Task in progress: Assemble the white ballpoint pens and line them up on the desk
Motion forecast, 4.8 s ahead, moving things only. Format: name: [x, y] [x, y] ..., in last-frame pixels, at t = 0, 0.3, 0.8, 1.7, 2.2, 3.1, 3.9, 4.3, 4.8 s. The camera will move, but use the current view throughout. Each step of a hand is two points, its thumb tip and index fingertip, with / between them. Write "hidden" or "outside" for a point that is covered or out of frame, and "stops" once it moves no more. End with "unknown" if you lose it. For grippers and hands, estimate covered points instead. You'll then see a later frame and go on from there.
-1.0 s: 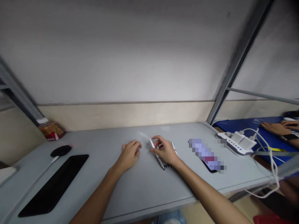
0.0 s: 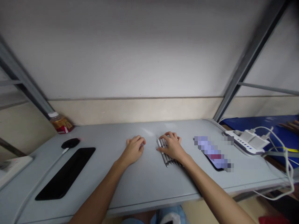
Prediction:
bunch of white ballpoint pens: [171, 156] [169, 153] [176, 149] [168, 146] [155, 135] [157, 134] [159, 138] stops
left hand: [142, 146]/[145, 146] [141, 146]/[145, 147] [141, 146]/[145, 146] [142, 145]/[146, 145] [152, 150]/[152, 138] [159, 151]/[159, 139] [159, 152]/[159, 140] [158, 152]/[158, 143] [155, 155]/[159, 146]
right hand: [159, 149]/[160, 140] [159, 147]/[164, 137] [168, 146]/[166, 137] [160, 148]/[156, 145] [149, 140]/[147, 137] [146, 142]/[149, 124] [146, 143]/[148, 127] [145, 144]/[147, 133] [146, 147]/[145, 133]

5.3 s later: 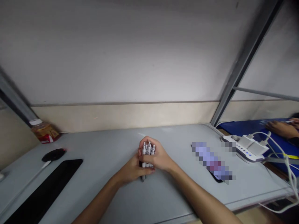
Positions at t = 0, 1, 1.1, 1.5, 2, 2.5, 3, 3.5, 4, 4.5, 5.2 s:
bunch of white ballpoint pens: [148, 156] [140, 155] [139, 155] [137, 154] [141, 156] [139, 159] [138, 160] [138, 161] [137, 161] [137, 164] [138, 165]
white ballpoint pen: hidden hidden hidden [157, 149] [158, 159] [158, 158] [158, 156] [155, 154] [155, 155] [155, 157] [156, 155]
left hand: [154, 170]/[154, 156] [148, 155]/[147, 154] [147, 154]/[146, 151] [145, 152]/[143, 150] [149, 155]/[149, 150] [146, 155]/[139, 152] [143, 153]/[141, 146] [139, 151]/[141, 146] [134, 151]/[139, 143] [140, 155]/[142, 150] [147, 156]/[147, 152]
right hand: [142, 160]/[141, 149] [144, 141]/[144, 138] [145, 141]/[146, 139] [152, 135]/[150, 135] [141, 147]/[144, 146] [143, 151]/[146, 153] [150, 150]/[147, 150] [144, 155]/[144, 152] [145, 156]/[144, 154] [145, 157]/[144, 154] [151, 138]/[149, 139]

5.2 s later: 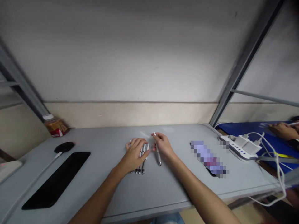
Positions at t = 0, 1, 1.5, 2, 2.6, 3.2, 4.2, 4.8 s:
white ballpoint pen: [157, 149] [147, 145] [147, 145] [147, 144] [148, 148] [148, 148] [150, 139] [150, 145]
left hand: [149, 150]/[149, 146] [146, 147]/[148, 148] [145, 146]/[146, 150] [143, 145]/[142, 152] [148, 150]/[149, 149] [148, 149]/[148, 152] [143, 143]/[147, 142] [146, 147]/[148, 148]
right hand: [153, 134]/[151, 135] [157, 143]/[156, 150] [158, 141]/[161, 150] [156, 144]/[153, 142] [151, 150]/[151, 148] [152, 149]/[150, 148] [159, 138]/[157, 137] [154, 146]/[151, 145]

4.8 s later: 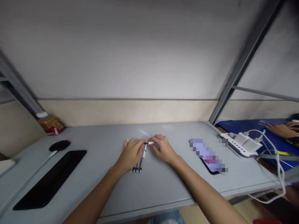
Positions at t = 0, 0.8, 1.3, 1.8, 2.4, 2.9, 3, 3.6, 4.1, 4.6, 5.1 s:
white ballpoint pen: [147, 143] [147, 144] [146, 145] [146, 145] [144, 142] [143, 142] [144, 142] [144, 141] [169, 140] [167, 141] [166, 145]
left hand: [144, 145]/[146, 146] [145, 146]/[147, 147] [145, 148]/[146, 151] [145, 147]/[146, 148] [140, 144]/[142, 147] [139, 143]/[141, 147] [139, 144]/[141, 147] [138, 143]/[141, 146] [145, 150]/[148, 145] [143, 151]/[148, 145] [141, 151]/[143, 143]
right hand: [152, 145]/[148, 143] [150, 145]/[148, 144] [149, 147]/[149, 147] [149, 147]/[148, 147] [152, 143]/[152, 142] [154, 139]/[155, 146] [152, 143]/[153, 143] [154, 138]/[157, 147] [167, 126]/[167, 125] [166, 126]/[165, 125] [161, 131]/[160, 131]

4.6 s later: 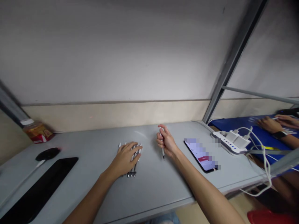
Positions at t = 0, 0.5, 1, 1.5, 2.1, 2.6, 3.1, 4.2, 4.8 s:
white ballpoint pen: [162, 143] [161, 147] [161, 157] [166, 157] [167, 157] [167, 157] hidden [169, 162] [169, 162]
white ballpoint pen: hidden [137, 160] [136, 162] [135, 161] [137, 160] [138, 161] [139, 154] [138, 144] [137, 142]
left hand: [138, 154]/[143, 148] [136, 155]/[138, 146] [136, 156]/[139, 147] [135, 155]/[136, 149] [136, 156]/[136, 155] [137, 160]/[134, 164] [140, 153]/[138, 156] [132, 146]/[133, 152] [134, 145]/[134, 147]
right hand: [160, 128]/[159, 127] [155, 134]/[155, 134] [156, 146]/[156, 142] [161, 143]/[161, 144] [163, 144]/[163, 145] [164, 145]/[162, 143] [150, 149]/[145, 140] [148, 144]/[147, 144] [151, 141]/[151, 147]

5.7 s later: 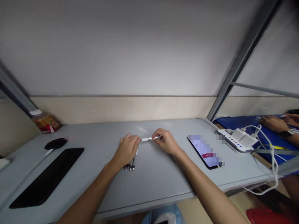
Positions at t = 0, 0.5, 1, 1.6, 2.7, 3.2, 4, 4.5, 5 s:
left hand: [140, 140]/[140, 145] [137, 140]/[142, 138] [138, 141]/[143, 140] [138, 140]/[142, 139] [140, 141]/[142, 141] stops
right hand: [155, 139]/[152, 139] [163, 134]/[157, 133] [156, 139]/[151, 137] [159, 135]/[155, 133] [155, 138]/[150, 136] [153, 139]/[151, 136] [154, 135]/[155, 139] stops

